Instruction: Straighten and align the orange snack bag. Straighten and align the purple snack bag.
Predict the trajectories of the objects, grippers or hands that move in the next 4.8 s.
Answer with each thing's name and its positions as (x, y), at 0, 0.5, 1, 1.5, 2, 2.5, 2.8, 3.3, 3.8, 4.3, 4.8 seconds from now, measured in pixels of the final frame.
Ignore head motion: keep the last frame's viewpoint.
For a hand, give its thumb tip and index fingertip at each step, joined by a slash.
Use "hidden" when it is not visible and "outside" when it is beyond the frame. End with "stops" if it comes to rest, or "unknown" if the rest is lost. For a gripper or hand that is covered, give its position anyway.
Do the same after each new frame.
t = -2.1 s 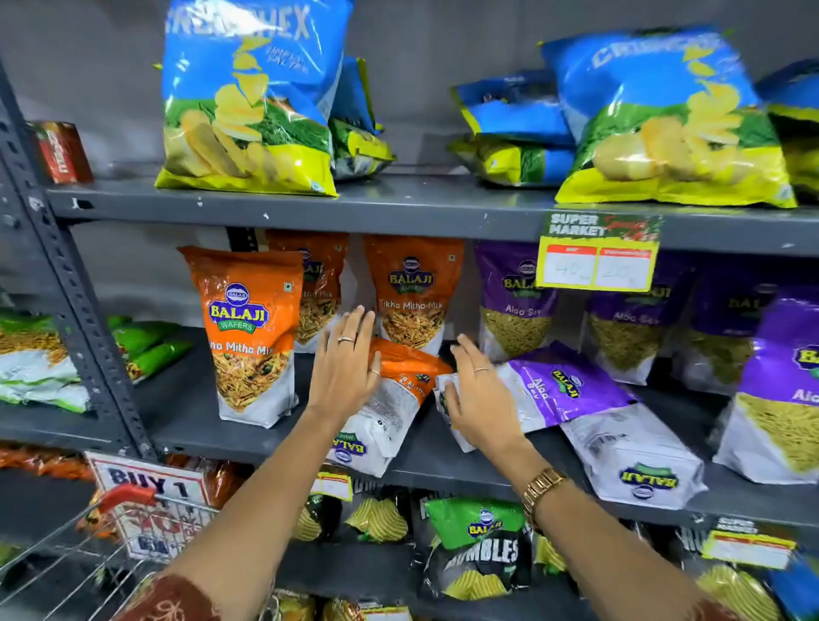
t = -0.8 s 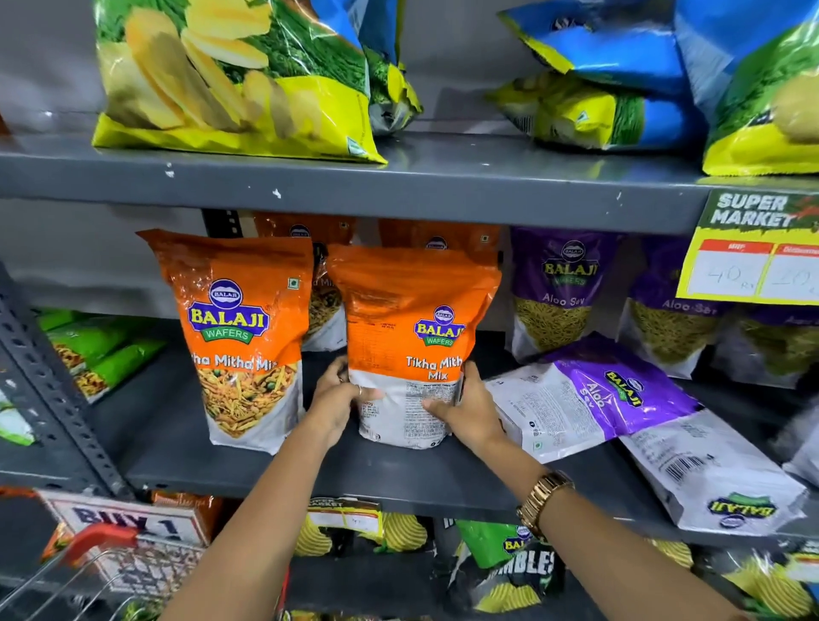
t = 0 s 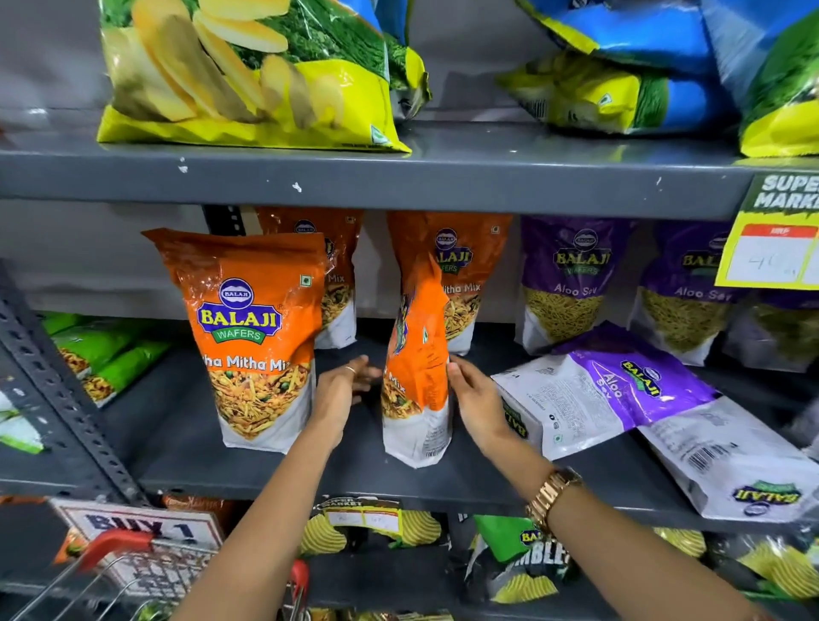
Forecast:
orange Balaji Tikha Mitha Mix bag: (417, 361) (423, 348) (426, 331) stops
purple Balaji Aloo Sev bag: (594, 392) (594, 392) (594, 392) (594, 392) (583, 392) (590, 348) (582, 345) (566, 346) (570, 342) (570, 338) (577, 341)
left hand: (365, 357)/(381, 371) (383, 340)/(397, 346) (395, 361)/(375, 359) (425, 345)/(412, 341) (527, 379)/(496, 360) (534, 409)/(517, 381) (537, 413)/(516, 393) (542, 380)/(534, 370) (605, 401)/(543, 372) (536, 362)/(515, 347) (526, 401)/(520, 399)
right hand: (449, 364)/(440, 357) (440, 409)/(441, 388) (465, 367)/(456, 361) (570, 359)/(575, 344) (585, 415)/(618, 427) (602, 398)/(655, 369) (632, 392)/(641, 377) (590, 396)/(594, 398) (594, 341)/(574, 344) (596, 366)/(602, 364) (667, 357)/(665, 359)

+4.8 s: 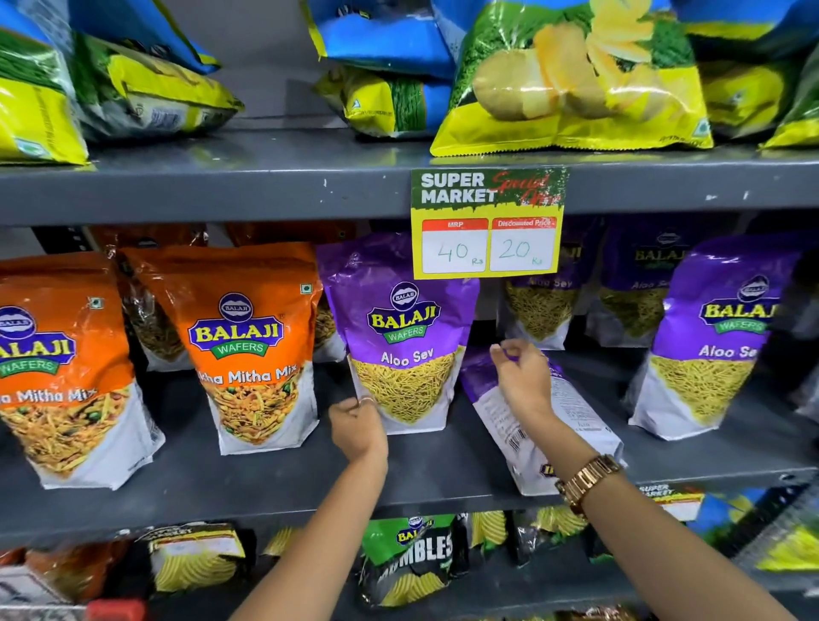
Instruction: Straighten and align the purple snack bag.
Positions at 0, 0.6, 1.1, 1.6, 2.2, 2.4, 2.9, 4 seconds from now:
purple Balaji Aloo Sev bag: (540, 425) (539, 415) (551, 339) (559, 346) (567, 357) (568, 356) (563, 349) (574, 351)
left hand: (369, 402)/(364, 401) (533, 419)/(516, 429) (527, 410)/(509, 367) (488, 368)/(512, 368) (521, 387)/(535, 399) (502, 350)/(509, 352) (523, 370)/(518, 373) (512, 360)/(496, 355)
right hand: (494, 346)/(499, 348) (538, 387)/(563, 406) (573, 380)/(585, 358) (599, 400)/(622, 376) (586, 378)/(570, 364) (597, 426)/(599, 409) (593, 406)/(585, 397) (630, 357)/(625, 342)

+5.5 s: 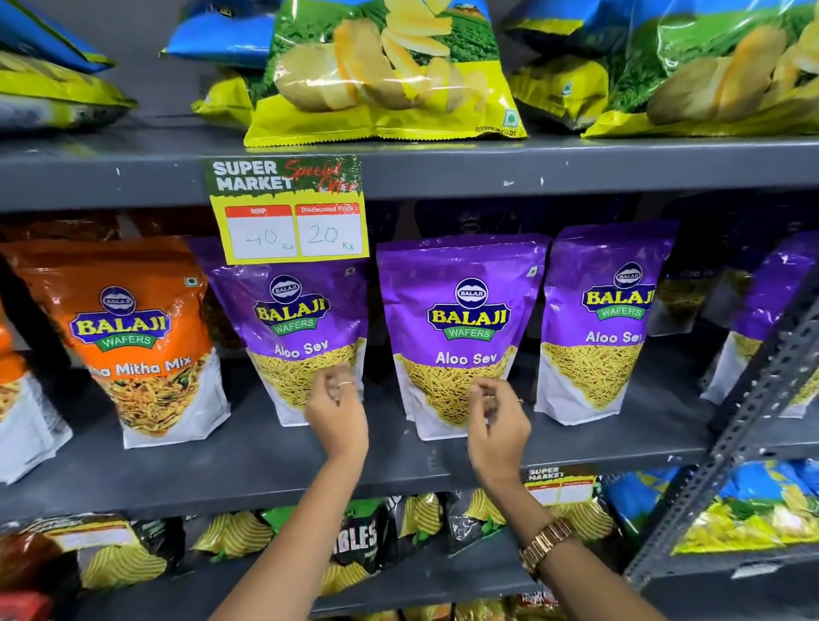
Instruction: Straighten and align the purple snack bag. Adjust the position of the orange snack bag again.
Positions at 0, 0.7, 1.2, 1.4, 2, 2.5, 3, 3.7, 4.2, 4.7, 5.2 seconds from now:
orange Balaji Tikha Mitha Mix bag: (133, 342) (133, 342) (133, 342) (133, 342) (133, 342) (133, 342) (133, 342) (142, 341) (130, 356) stops
purple Balaji Aloo Sev bag: (294, 330) (306, 330) (311, 346) (304, 344) (292, 343) stops
left hand: (346, 377)/(354, 372) (281, 379)/(286, 377) (277, 403)/(275, 390) (251, 373)/(244, 362) (198, 280)/(201, 283) (267, 390)/(269, 378) (222, 386)/(221, 372) (110, 370)/(118, 365) (72, 397)/(100, 382) (28, 319)/(27, 317) (22, 308)/(34, 309)
right hand: (477, 385)/(472, 382) (326, 385)/(350, 375) (332, 405)/(354, 404) (341, 370)/(349, 377) (367, 289)/(375, 292) (334, 380)/(348, 370) (316, 396)/(344, 370) (153, 422)/(210, 373) (140, 437)/(197, 385) (203, 309)/(199, 308) (209, 306)/(203, 308)

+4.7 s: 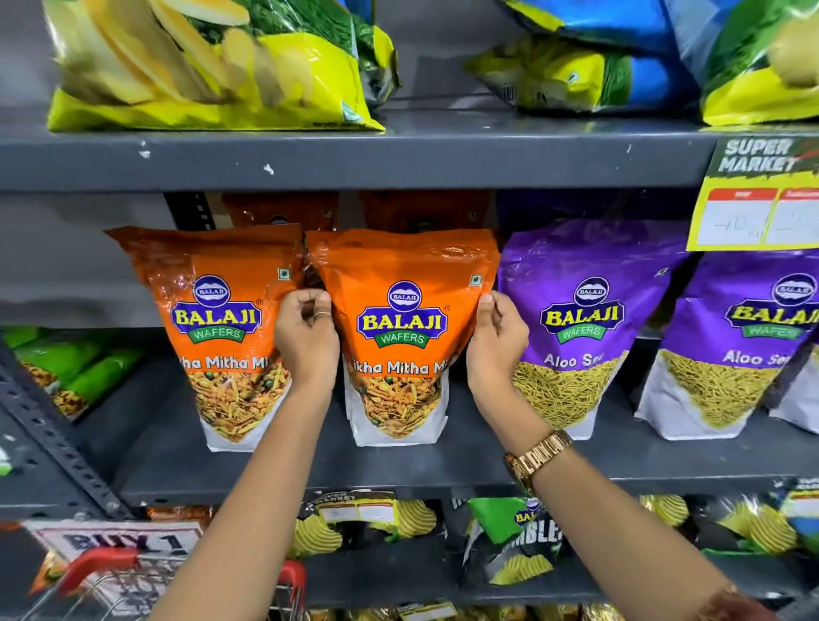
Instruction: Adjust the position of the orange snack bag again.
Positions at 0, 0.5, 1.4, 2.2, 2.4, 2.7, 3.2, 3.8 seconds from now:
left hand: (321, 298)/(323, 296) (321, 287)/(319, 289) (331, 362)/(319, 354) (208, 364)/(223, 369) (208, 369)/(219, 375) (205, 343)/(162, 336) (207, 251)/(206, 231) (186, 241)/(177, 239)
right hand: (488, 295)/(473, 294) (493, 292)/(477, 294) (452, 338)/(474, 320) (264, 428)/(297, 395) (266, 422)/(295, 389) (251, 423)/(299, 367) (242, 425)/(293, 371) (250, 433)/(294, 380)

